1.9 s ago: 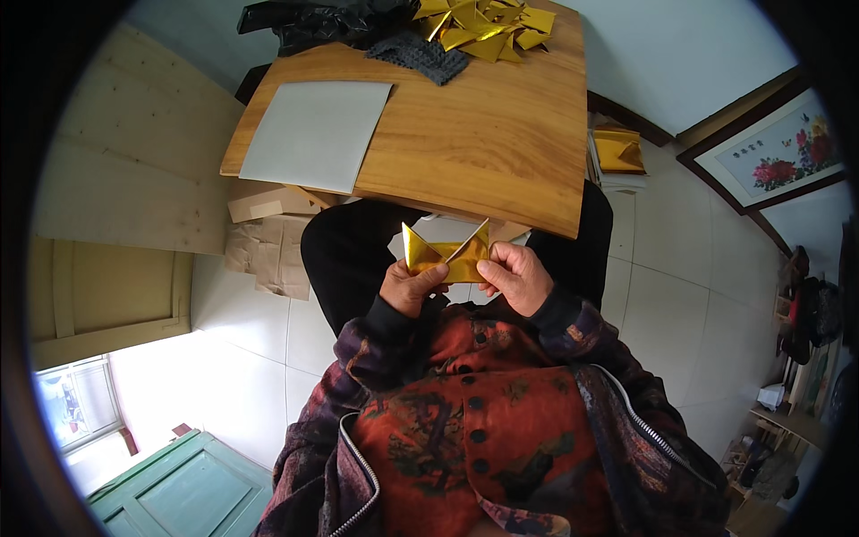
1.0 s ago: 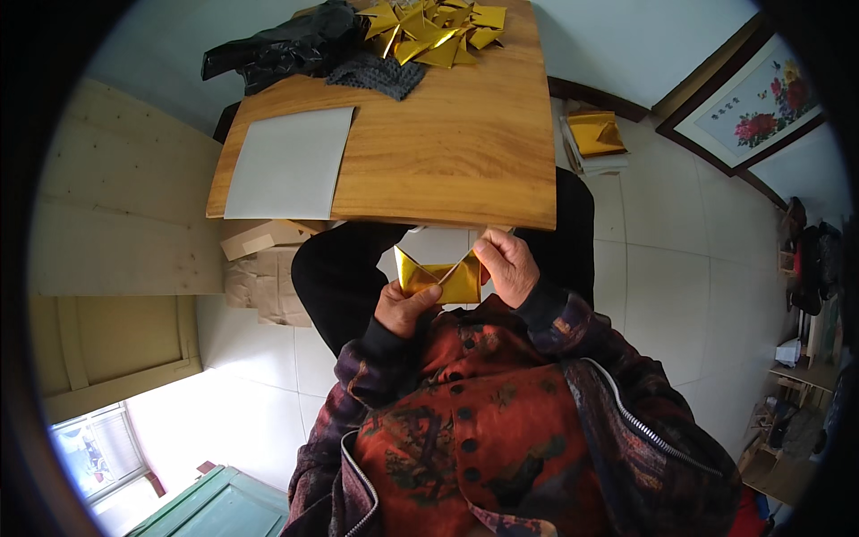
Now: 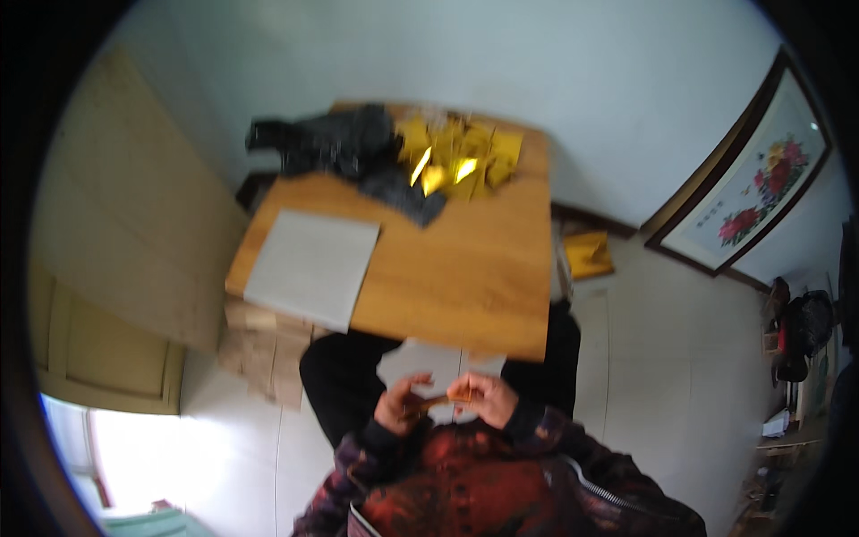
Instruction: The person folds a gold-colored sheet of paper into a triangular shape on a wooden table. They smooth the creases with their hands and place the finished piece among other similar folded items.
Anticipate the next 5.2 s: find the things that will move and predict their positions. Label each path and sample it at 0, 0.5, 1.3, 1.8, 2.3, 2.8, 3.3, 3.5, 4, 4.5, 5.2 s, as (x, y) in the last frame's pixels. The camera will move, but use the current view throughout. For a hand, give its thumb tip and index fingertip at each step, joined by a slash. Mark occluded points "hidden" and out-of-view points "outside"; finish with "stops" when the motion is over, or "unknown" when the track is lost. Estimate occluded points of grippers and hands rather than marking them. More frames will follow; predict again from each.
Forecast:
folded gold paper ingot: (443, 400) (494, 166) hidden hidden hidden hidden hidden hidden hidden hidden hidden
left hand: (423, 407)/(424, 377) (410, 390)/(413, 381) (353, 328)/(330, 295) (366, 318)/(335, 286) (362, 333)/(339, 289) (340, 330)/(345, 299) (352, 322)/(352, 295) (352, 321)/(353, 293) (357, 318)/(353, 294) (360, 320)/(353, 294) (365, 327)/(352, 295)
right hand: (456, 401)/(449, 394) (479, 206)/(493, 175) (462, 299)/(459, 294) (468, 297)/(465, 294) (466, 291)/(464, 288) (468, 291)/(464, 287) (419, 305)/(423, 301) (356, 328)/(358, 311) (352, 315)/(363, 312) (356, 308)/(362, 309) (354, 308)/(360, 310)

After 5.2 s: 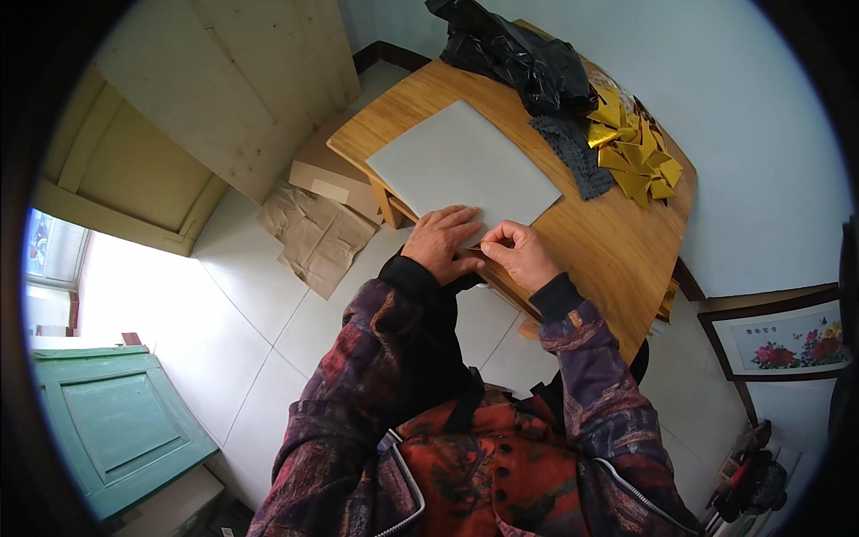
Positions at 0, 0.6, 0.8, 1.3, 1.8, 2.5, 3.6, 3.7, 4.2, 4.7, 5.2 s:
gold foil sheet with white back: (462, 172) (462, 172) (462, 172) (462, 172) (462, 172) (462, 171) (488, 174) (498, 187) (585, 276) (596, 292) (591, 287)
left hand: (477, 265)/(478, 224) (455, 267)/(475, 224) (450, 258)/(472, 221) (462, 258)/(477, 220) (471, 257)/(482, 218) (469, 256)/(467, 206) (454, 259)/(443, 195) (452, 257)/(438, 193) (436, 255)/(438, 191) (463, 304)/(504, 246) (504, 285)/(515, 282)
right hand: (483, 244)/(487, 248) (541, 248)/(552, 225) (574, 220)/(592, 198) (582, 193)/(585, 191) (547, 228)/(547, 211) (485, 245)/(499, 241) (551, 252)/(553, 252) (567, 273)/(572, 273) (598, 349)/(605, 349) (604, 359)/(611, 357) (609, 353)/(608, 353)

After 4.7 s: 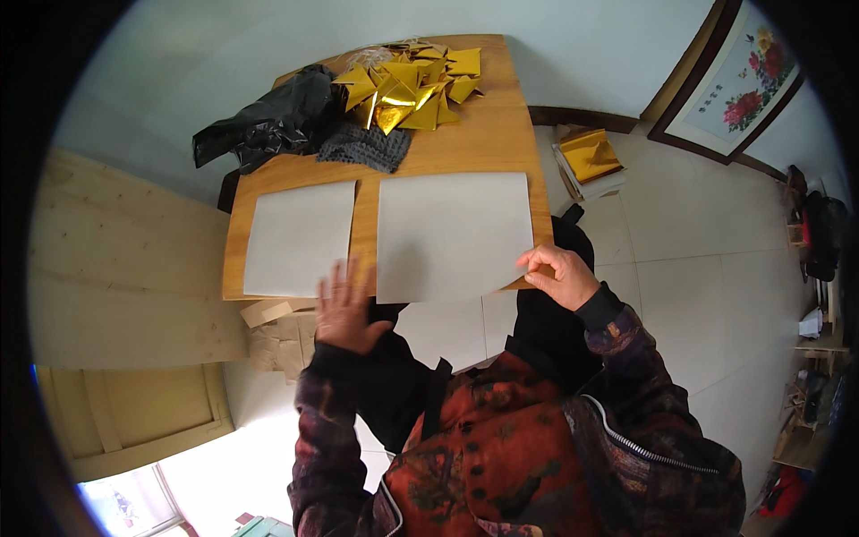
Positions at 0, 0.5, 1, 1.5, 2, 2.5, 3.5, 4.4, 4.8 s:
gold foil sheet with white back: (452, 236) (453, 231) (463, 245) (460, 250) (459, 254) (458, 258) (459, 259) (466, 253) (466, 251)
left hand: (385, 327)/(366, 266) (394, 291)/(398, 283) (390, 282)/(393, 285) (391, 262)/(395, 268) (381, 250)/(382, 258) (386, 256)/(381, 261) (385, 256)/(379, 261) (389, 263)/(377, 256) (391, 262)/(376, 254)
right hand: (529, 275)/(535, 268) (528, 267)/(533, 266) (543, 250)/(562, 262) (540, 256)/(553, 256) (534, 230)/(536, 216) (535, 231)/(528, 216) (534, 231)/(529, 209) (546, 225)/(536, 209) (545, 223)/(538, 209)

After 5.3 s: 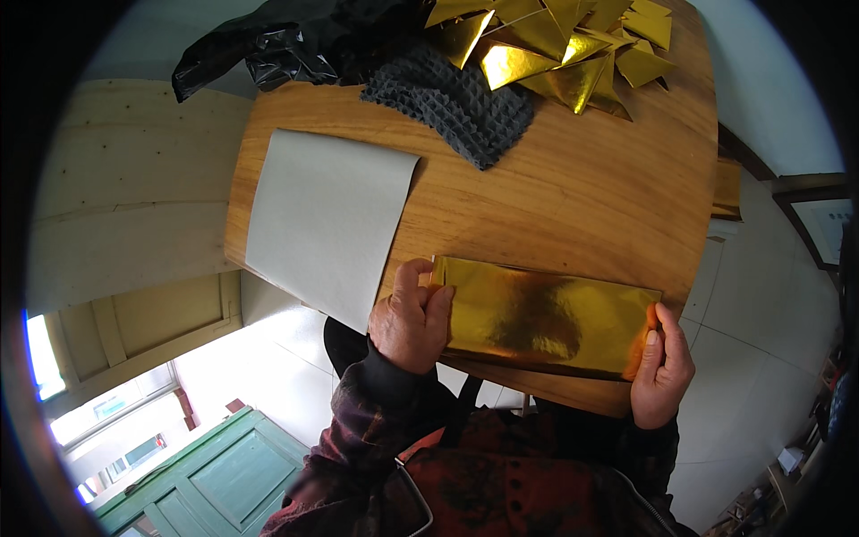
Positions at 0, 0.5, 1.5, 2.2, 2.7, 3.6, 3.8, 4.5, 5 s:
left hand: (442, 290)/(426, 265) (443, 292)/(426, 261) (423, 284)/(419, 261) (422, 281)/(419, 259) (422, 281)/(419, 262) (427, 282)/(423, 262) (433, 282)/(431, 264) (449, 278)/(436, 257) (448, 282)/(436, 260)
right hand: (656, 333)/(658, 306) (658, 333)/(660, 305) (643, 331)/(648, 306) (642, 327)/(651, 297) (643, 329)/(650, 298) (644, 328)/(652, 296) (641, 329)/(650, 293) (635, 331)/(660, 292) (631, 335)/(658, 293)

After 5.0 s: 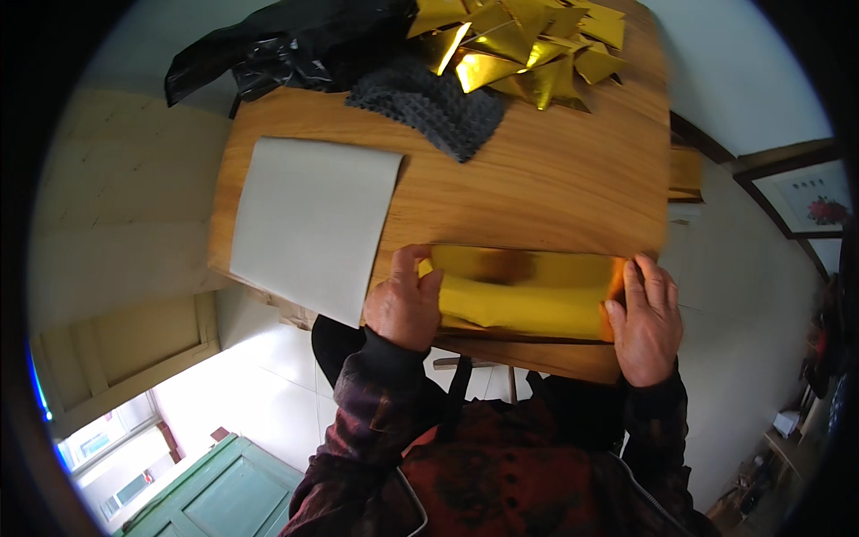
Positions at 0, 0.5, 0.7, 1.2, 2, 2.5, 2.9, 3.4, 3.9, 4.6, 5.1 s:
gold foil sheet with white back: (525, 293) (520, 286) (522, 282) (519, 275) (516, 289) (516, 296) (516, 296) (518, 297) (513, 293) (508, 278) (522, 278)
left hand: (434, 274)/(421, 254) (430, 264)/(417, 247) (429, 257)/(417, 243) (430, 249)/(418, 235) (425, 268)/(419, 255) (427, 279)/(415, 260) (428, 278)/(414, 261) (431, 277)/(416, 258) (420, 273)/(409, 256) (423, 256)/(413, 244) (509, 308)/(513, 262)
right hand: (611, 308)/(632, 265) (584, 313)/(623, 258) (585, 306)/(620, 254) (589, 299)/(611, 258) (580, 323)/(586, 270) (581, 331)/(584, 275) (578, 332)/(582, 275) (586, 323)/(583, 269) (571, 323)/(576, 271) (547, 307)/(548, 264) (546, 299)/(548, 260)

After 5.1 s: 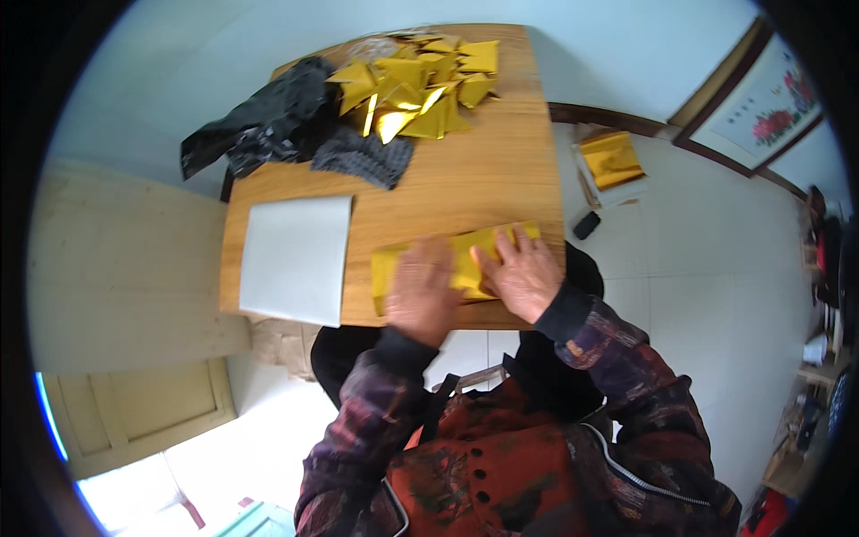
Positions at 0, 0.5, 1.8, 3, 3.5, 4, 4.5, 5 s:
left hand: (455, 293)/(444, 252) (474, 339)/(451, 283) (460, 319)/(447, 268) (469, 328)/(447, 264) (463, 308)/(449, 266) (471, 331)/(450, 273) (473, 339)/(452, 276) (462, 347)/(445, 291)
right hand: (487, 281)/(478, 249) (493, 282)/(482, 249) (430, 306)/(424, 269) (499, 324)/(525, 272) (422, 311)/(422, 269) (455, 306)/(465, 256) (479, 304)/(493, 247) (486, 321)/(498, 259)

